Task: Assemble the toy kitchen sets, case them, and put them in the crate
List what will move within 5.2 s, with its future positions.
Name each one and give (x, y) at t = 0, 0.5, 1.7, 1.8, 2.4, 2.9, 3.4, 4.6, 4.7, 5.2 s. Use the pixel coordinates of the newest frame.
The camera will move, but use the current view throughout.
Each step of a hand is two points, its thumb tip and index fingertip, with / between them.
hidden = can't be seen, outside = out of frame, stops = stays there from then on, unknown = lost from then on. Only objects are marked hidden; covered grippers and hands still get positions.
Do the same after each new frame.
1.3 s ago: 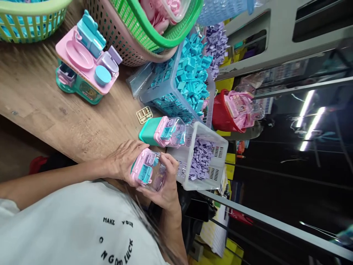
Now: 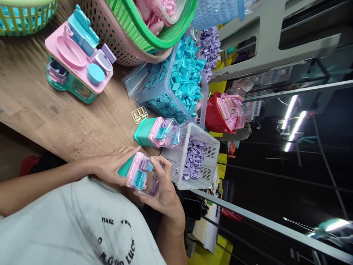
pink and teal toy kitchen set: (136, 172) (138, 174) (146, 178) stops
clear plastic cover: (147, 178) (149, 179) (156, 184) (156, 184) (155, 184) (159, 185) (156, 184) stops
left hand: (131, 182)/(143, 152) (129, 182)/(145, 156) (144, 195)/(153, 160) (144, 195)/(153, 163) (140, 191)/(151, 165) (140, 192)/(151, 164) (141, 191)/(152, 165) (140, 190)/(151, 164) stops
right hand: (135, 187)/(150, 158) (137, 190)/(146, 158) (140, 195)/(160, 166) (141, 195)/(160, 166) (145, 195)/(150, 163) (150, 195)/(154, 161) (148, 193)/(154, 166) (147, 193)/(151, 165) (146, 193)/(151, 165) (147, 192)/(148, 164)

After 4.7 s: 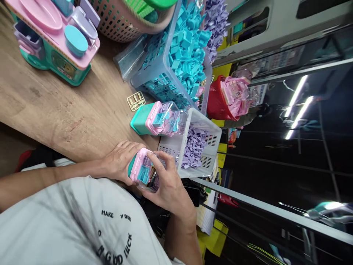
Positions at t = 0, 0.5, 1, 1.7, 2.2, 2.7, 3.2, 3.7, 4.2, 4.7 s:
pink and teal toy kitchen set: (140, 167) (141, 168) (141, 168) (140, 166) (136, 158) (151, 145) (167, 138) (162, 139) stops
clear plastic cover: (150, 173) (150, 173) (150, 173) (149, 171) (145, 162) (162, 145) (177, 141) (173, 139) stops
pink and teal toy kitchen set: (55, 38) (55, 38) (55, 38) (55, 38) (55, 38) (55, 38) (91, 46) (141, 142) (146, 142) (146, 142)
left hand: (136, 178)/(147, 152) (135, 178)/(146, 152) (135, 178)/(147, 152) (135, 178)/(146, 151) (134, 177)/(149, 143) (140, 137)/(158, 123) (91, 41)/outside (130, 131)/(137, 107) outside unknown
right hand: (142, 181)/(145, 152) (142, 180)/(143, 151) (143, 181)/(142, 151) (143, 181)/(139, 148) (135, 181)/(156, 147) (162, 150)/(183, 145) (160, 133)/(181, 121) (159, 108)/(174, 93) (177, 140)/(178, 130) (203, 158)/(220, 155)

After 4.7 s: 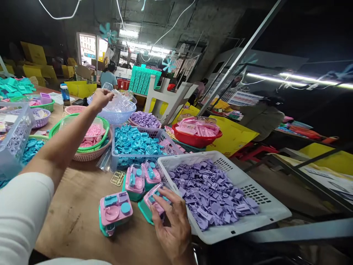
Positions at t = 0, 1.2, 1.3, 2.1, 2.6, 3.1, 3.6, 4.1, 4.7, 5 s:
pink and teal toy kitchen set: (115, 211) (121, 229) (123, 228) (130, 235) (130, 236) (130, 238) (130, 238) (131, 240) (127, 239) (125, 240)
clear plastic cover: (110, 94) (167, 261) (146, 253) (128, 232) (126, 233) (125, 234) (125, 236) (122, 234) (123, 236) (125, 236)
left hand: (114, 97)/(115, 100) (118, 264)/(123, 202) (121, 263)/(126, 202) (138, 262)/(130, 212) (137, 260)/(131, 214) (136, 258)/(131, 214) (135, 260)/(131, 214) (137, 264)/(131, 214) (130, 264)/(130, 213) (126, 231)/(133, 214)
right hand: (154, 204)/(153, 196) outside/(167, 230) outside/(148, 220) (124, 262)/(121, 218) (125, 258)/(116, 219) (123, 264)/(117, 218) (126, 260)/(114, 218) (119, 264)/(112, 218) (123, 261)/(112, 217) (126, 261)/(114, 219)

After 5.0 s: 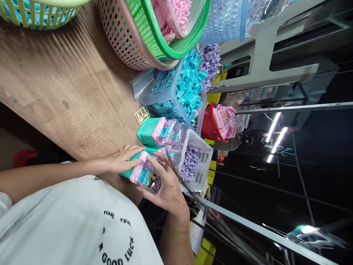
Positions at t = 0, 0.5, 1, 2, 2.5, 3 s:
pink and teal toy kitchen set: (138, 169) (136, 167) (140, 170) (153, 194) outside (132, 249)
clear plastic cover: (151, 174) (150, 174) (153, 177) (150, 195) outside (130, 250)
left hand: (140, 163)/(146, 152) (141, 161)/(146, 153) (139, 181)/(148, 157) (136, 213)/(161, 203) unknown
right hand: (140, 184)/(145, 157) (141, 183)/(144, 154) (140, 187)/(149, 159) (150, 204)/(168, 188) outside/(157, 259) (123, 252)/(141, 242)

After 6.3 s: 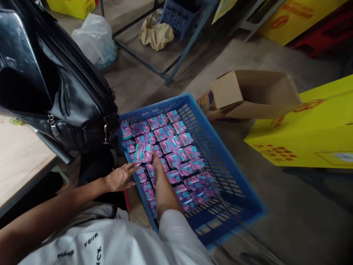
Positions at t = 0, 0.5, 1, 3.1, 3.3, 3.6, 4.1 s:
toy kitchen set with clear cover: hidden hidden outside hidden hidden (116, 178) (143, 180)
toy kitchen set with clear cover: hidden hidden outside (100, 208) (156, 172) (145, 159) (152, 169)
left hand: (134, 183)/(140, 168) (119, 175)/(123, 163) outside unknown

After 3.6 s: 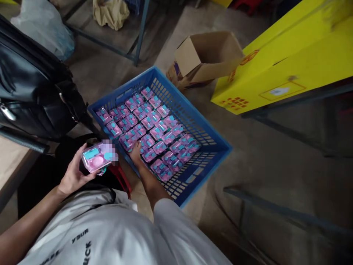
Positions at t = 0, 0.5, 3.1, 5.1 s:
toy kitchen set with clear cover: (99, 157) (125, 151) hidden hidden
toy kitchen set with clear cover: (130, 141) (137, 146) hidden hidden
left hand: (98, 170)/(86, 144) (118, 164)/(115, 139) outside outside
right hand: (125, 150)/(133, 139) (139, 147)/(138, 142) outside unknown

